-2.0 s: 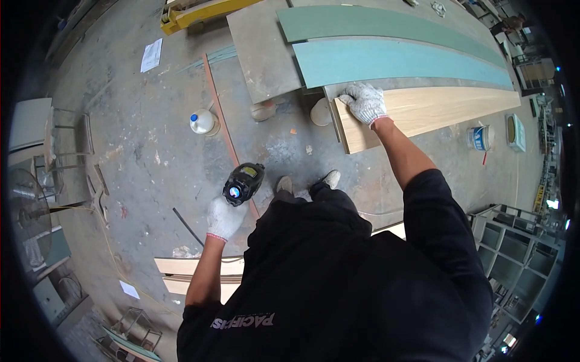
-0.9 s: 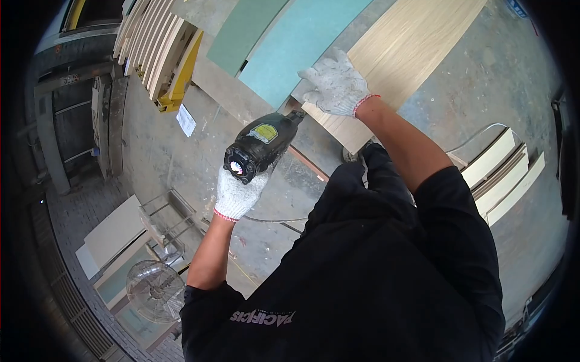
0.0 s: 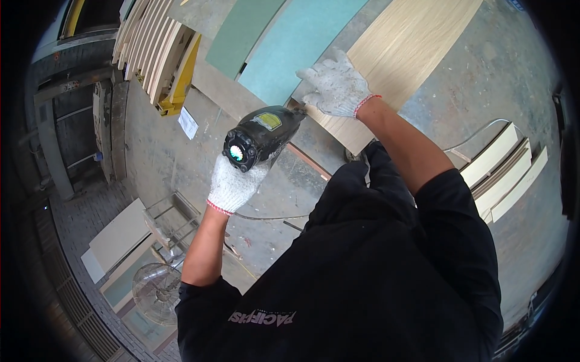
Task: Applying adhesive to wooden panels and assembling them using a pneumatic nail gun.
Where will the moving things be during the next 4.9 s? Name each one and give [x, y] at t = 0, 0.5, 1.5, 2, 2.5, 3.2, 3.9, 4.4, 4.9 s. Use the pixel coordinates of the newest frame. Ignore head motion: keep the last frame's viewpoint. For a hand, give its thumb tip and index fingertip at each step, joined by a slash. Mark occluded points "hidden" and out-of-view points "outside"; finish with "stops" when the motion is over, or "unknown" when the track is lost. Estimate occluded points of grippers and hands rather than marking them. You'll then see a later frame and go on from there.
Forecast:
black pneumatic nail gun: [263, 136] [264, 140] [302, 183] [388, 108] [491, 48] [528, 41] hidden hidden hidden
left hand: [268, 160]/[262, 138] [267, 165]/[263, 145] [310, 159]/[306, 153] [397, 114]/[387, 109] [494, 60]/[483, 52] [530, 53]/[525, 47] unknown

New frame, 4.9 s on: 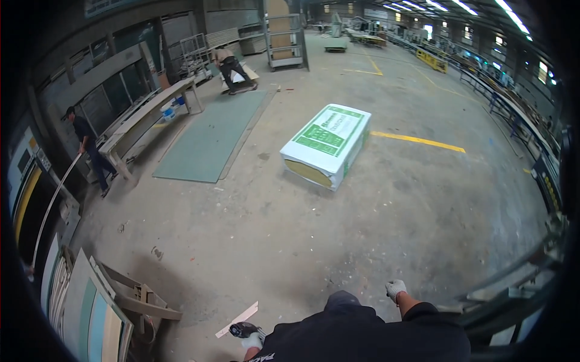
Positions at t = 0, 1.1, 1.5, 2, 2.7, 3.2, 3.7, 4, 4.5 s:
black pneumatic nail gun: [245, 330] [257, 299] [249, 228] [215, 234] [149, 294] [154, 291] [167, 296] stops
long light wood-grain panel: [111, 338] [111, 338] [111, 338] [111, 338] [91, 339] [98, 344] [108, 352] stops
left hand: [258, 327]/[253, 328] [254, 290]/[263, 293] [241, 222]/[249, 224] [213, 256]/[220, 258] [143, 286]/[148, 289] [147, 286]/[152, 289] [159, 291]/[165, 294] stops
right hand: [387, 283]/[386, 283] [159, 230]/[157, 231] [104, 271]/[101, 274] [94, 292]/[92, 296] [113, 322]/[115, 325] [120, 326]/[121, 330] [119, 325]/[121, 333] stops

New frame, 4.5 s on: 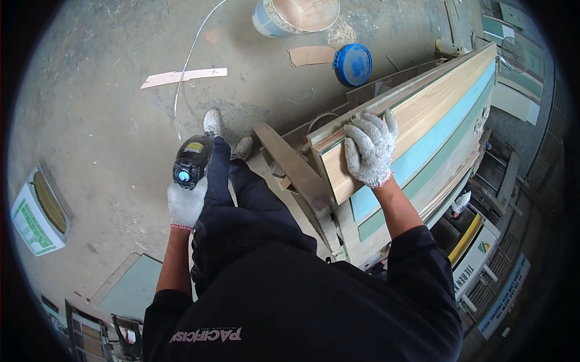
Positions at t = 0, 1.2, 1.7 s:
black pneumatic nail gun: [193, 161] [284, 207] [308, 208]
long light wood-grain panel: [424, 107] [420, 147] [420, 147]
left hand: [204, 179]/[198, 168] [288, 234]/[282, 213] [308, 235]/[302, 214]
right hand: [349, 141]/[349, 128] [338, 132]/[344, 128] [334, 131]/[340, 128]

